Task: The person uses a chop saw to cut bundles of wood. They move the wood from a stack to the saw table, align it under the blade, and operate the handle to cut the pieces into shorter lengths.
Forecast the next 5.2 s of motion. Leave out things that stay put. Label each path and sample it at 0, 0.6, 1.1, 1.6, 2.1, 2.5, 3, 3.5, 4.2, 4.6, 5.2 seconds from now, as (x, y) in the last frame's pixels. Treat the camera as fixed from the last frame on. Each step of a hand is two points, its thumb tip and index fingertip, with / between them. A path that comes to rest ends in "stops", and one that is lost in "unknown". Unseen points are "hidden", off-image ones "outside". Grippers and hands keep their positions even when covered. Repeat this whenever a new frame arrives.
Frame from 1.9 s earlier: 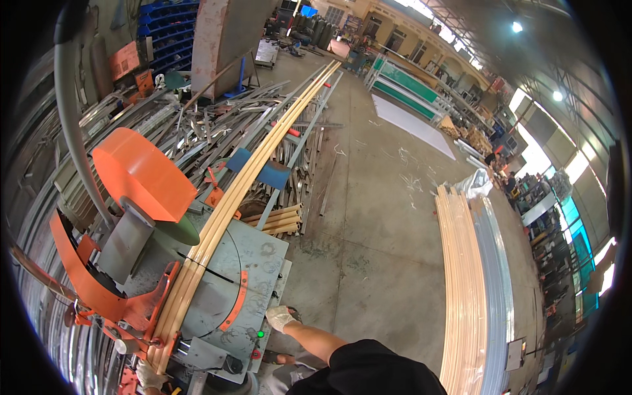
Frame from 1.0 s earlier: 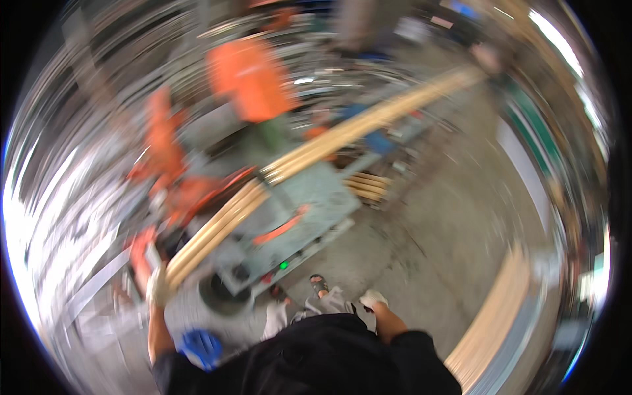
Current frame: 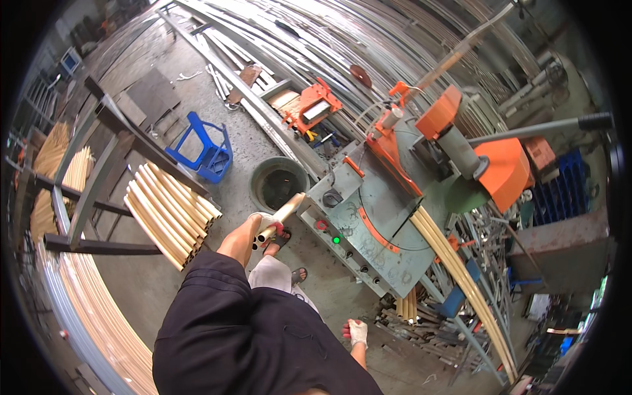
long bundle of wood-colored tubes: (466, 282) (466, 282) (466, 282) (466, 282) (466, 282) (466, 282) (471, 281) (478, 274) (459, 242) (435, 193) (410, 172)
short bundle of wood-colored tubes: (279, 218) (195, 301) (152, 236) (152, 227) (160, 234) hidden hidden hidden hidden hidden hidden
left hand: (281, 233)/(276, 233) (209, 344)/(204, 338) (170, 249)/(164, 253) (178, 246)/(168, 249) (188, 252)/(186, 253) (358, 231)/(363, 228) (416, 236)/(425, 232) (415, 230)/(421, 226) (384, 192)/(393, 190) (345, 149)/(350, 147) (351, 145)/(362, 138)
right hand: (350, 320)/(349, 321) (338, 291)/(339, 293) (331, 275)/(333, 278) (323, 266)/(324, 269) (321, 281)/(322, 286) (311, 323)/(309, 326) (324, 334)/(318, 334) (317, 304)/(313, 306) (328, 298)/(325, 299) (332, 284)/(329, 285) (322, 284)/(319, 286)

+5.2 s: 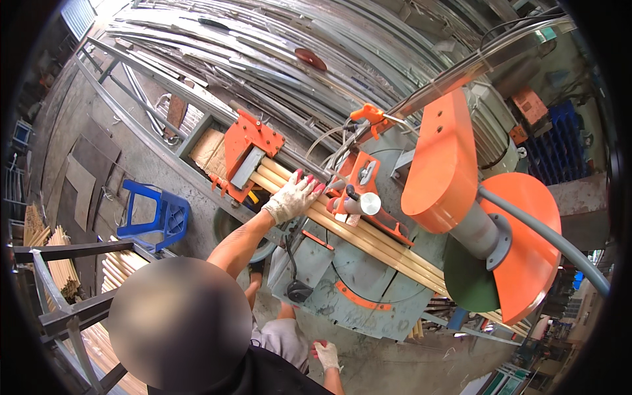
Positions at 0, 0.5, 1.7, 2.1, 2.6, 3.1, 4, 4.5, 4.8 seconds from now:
long bundle of wood-colored tubes: (395, 255) (395, 253) (485, 375) outside stops
orange chop saw head with gray handle: (502, 242) (502, 242) (502, 242) (502, 242) (473, 273) (448, 278) (443, 288) (447, 295) (444, 293)
left hand: (307, 198)/(320, 184) (298, 202)/(310, 187) (274, 196)/(294, 171) (222, 252)/(224, 229) (265, 339)/(271, 329) outside outside outside outside

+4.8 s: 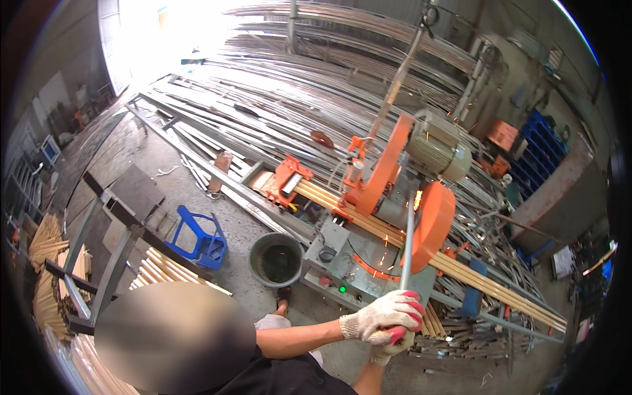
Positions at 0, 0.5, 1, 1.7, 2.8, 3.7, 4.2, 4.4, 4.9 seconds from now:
short bundle of wood-colored tubes: hidden hidden hidden (344, 196) (346, 217) (318, 225) (250, 263) (254, 269) (225, 353)
orange chop saw head with gray handle: (423, 223) (424, 228) (419, 224) (420, 191) (442, 177) stops
left hand: (401, 332)/(415, 328) (391, 337)/(407, 333) (380, 339)/(399, 336) (325, 240)/(331, 228) (312, 210)/(328, 196) (274, 218)/(280, 209) (233, 283)/(229, 273) (242, 281)/(240, 279) outside/(230, 391)
right hand: (394, 327)/(398, 314) (384, 330)/(390, 318) (376, 331)/(384, 320) (511, 229)/(490, 241) (357, 306)/(361, 312) (344, 339)/(346, 345) (352, 347)/(354, 348) (356, 343)/(358, 345) (350, 330)/(352, 333)

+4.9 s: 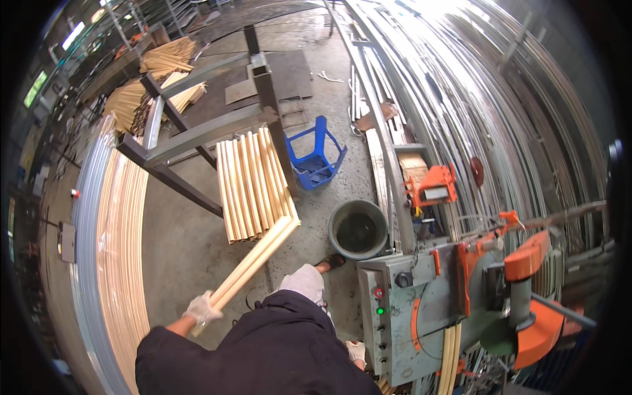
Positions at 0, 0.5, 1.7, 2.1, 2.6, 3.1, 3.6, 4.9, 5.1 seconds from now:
long bundle of wood-colored tubes: (449, 365) (449, 365) outside (453, 382) (464, 331) (464, 314) (463, 304) (456, 373) (456, 373)
short bundle of wood-colored tubes: (247, 272) (249, 190) hidden hidden hidden hidden hidden hidden hidden
left hand: (224, 312)/(215, 294) (259, 212)/(244, 210) (435, 347)/(449, 346) (440, 309)/(447, 310) (439, 240)/(443, 240) (443, 234)/(454, 233) (436, 231)/(452, 230) (394, 247)/(412, 235) (355, 250)/(372, 236)
right hand: (347, 342)/(346, 345) (365, 335)/(363, 337) (279, 352)/(280, 349) (315, 356)/(312, 353) (353, 339)/(352, 337) (360, 333)/(358, 332) (372, 332)/(366, 338) unknown

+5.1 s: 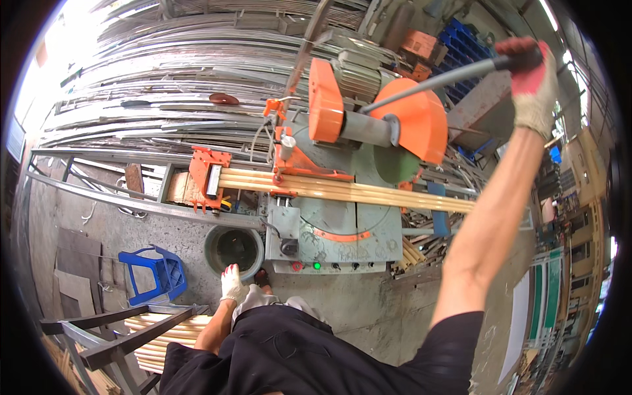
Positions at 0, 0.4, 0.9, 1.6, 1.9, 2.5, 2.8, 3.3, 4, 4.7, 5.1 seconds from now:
short bundle of wood-colored tubes: hidden hidden hidden hidden hidden hidden hidden hidden (295, 203) (286, 185) (290, 185)
orange chop saw head with gray handle: (399, 128) (404, 179) (396, 191) (391, 190) (395, 194) (393, 196) (389, 194) (385, 194) (381, 182) (392, 143) (397, 127)
left hand: (247, 282)/(237, 262) (334, 264)/(336, 245) (434, 324)/(443, 304) (424, 324)/(438, 311) (421, 325)/(435, 311) (415, 330)/(429, 315) (411, 331)/(426, 315) (404, 336)/(417, 318) (357, 306)/(367, 281) (244, 184)/(251, 169) (247, 190)/(256, 174)
right hand: (543, 49)/(525, 47) (494, 268)/(469, 264) (426, 313)/(416, 289) (404, 303)/(399, 289) (409, 315)/(405, 297) (402, 320)/(401, 300) (396, 317)/(396, 298) (387, 321)/(387, 303) (420, 330)/(417, 310) unknown

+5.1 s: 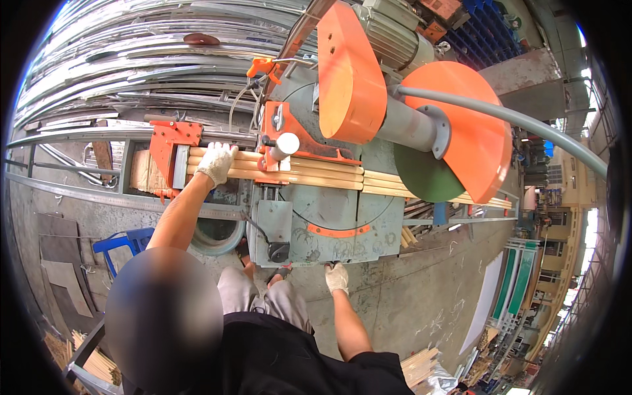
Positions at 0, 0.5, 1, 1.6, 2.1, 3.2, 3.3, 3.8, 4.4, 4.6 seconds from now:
long bundle of wood-colored tubes: (439, 196) (439, 196) (439, 196) (439, 196) (439, 196) (439, 196) (439, 196) (439, 196) (424, 189) (397, 187)
short bundle of wood-colored tubes: (276, 170) (276, 173) (243, 266) (208, 279) (236, 374) (165, 330) (165, 344) hidden hidden hidden
left hand: (221, 173)/(231, 151) (222, 170)/(228, 157) (182, 301)/(175, 286) (206, 286)/(204, 284) (268, 389)/(257, 387) (208, 327)/(206, 325) (222, 327)/(217, 326) (368, 216)/(373, 201) (337, 186)/(348, 173) (285, 181)/(298, 167)
right hand: (327, 264)/(333, 266) (327, 267)/(334, 270) (328, 296)/(330, 295) (346, 299)/(346, 299) (323, 289)/(324, 288) (323, 309)/(324, 308) (333, 314)/(332, 315) (343, 326)/(339, 325) (353, 311)/(350, 310) (342, 301)/(339, 301)

